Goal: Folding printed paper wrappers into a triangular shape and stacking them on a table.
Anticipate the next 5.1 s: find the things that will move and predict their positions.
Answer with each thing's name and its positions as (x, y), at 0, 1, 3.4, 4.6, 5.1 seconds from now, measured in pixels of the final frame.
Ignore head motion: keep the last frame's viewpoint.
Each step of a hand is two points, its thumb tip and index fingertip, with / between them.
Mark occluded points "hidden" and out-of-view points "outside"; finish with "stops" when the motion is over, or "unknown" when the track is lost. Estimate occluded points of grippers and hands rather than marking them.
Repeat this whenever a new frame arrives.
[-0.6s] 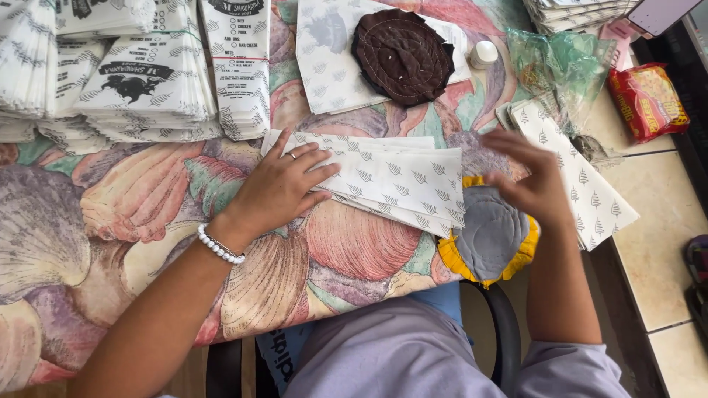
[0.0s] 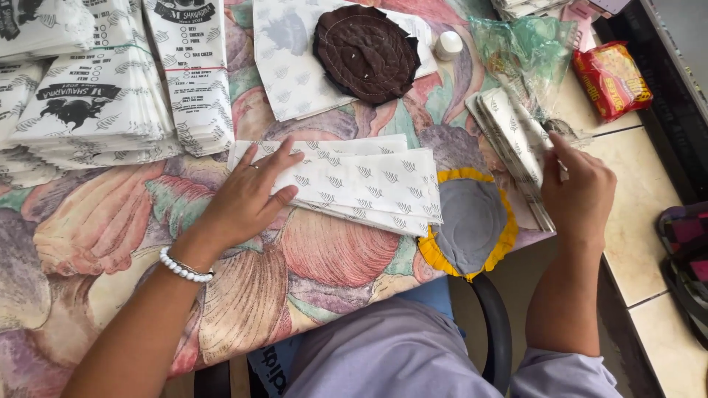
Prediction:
white leaf-print paper wrapper: (533, 155) (352, 186) (367, 187) hidden hidden
white leaf-print paper wrapper: hidden (535, 166) (511, 161) (368, 189) hidden
white leaf-print paper wrapper: hidden hidden hidden (534, 152) (376, 191)
left hand: (298, 191)/(294, 136) (285, 178)/(291, 171) (306, 204)/(316, 187) (306, 199)/(319, 182) (310, 204)/(305, 147)
right hand: (553, 153)/(547, 136) (372, 156)/(359, 135) (633, 182)/(609, 140) (560, 153)/(564, 150) (409, 180)/(403, 174)

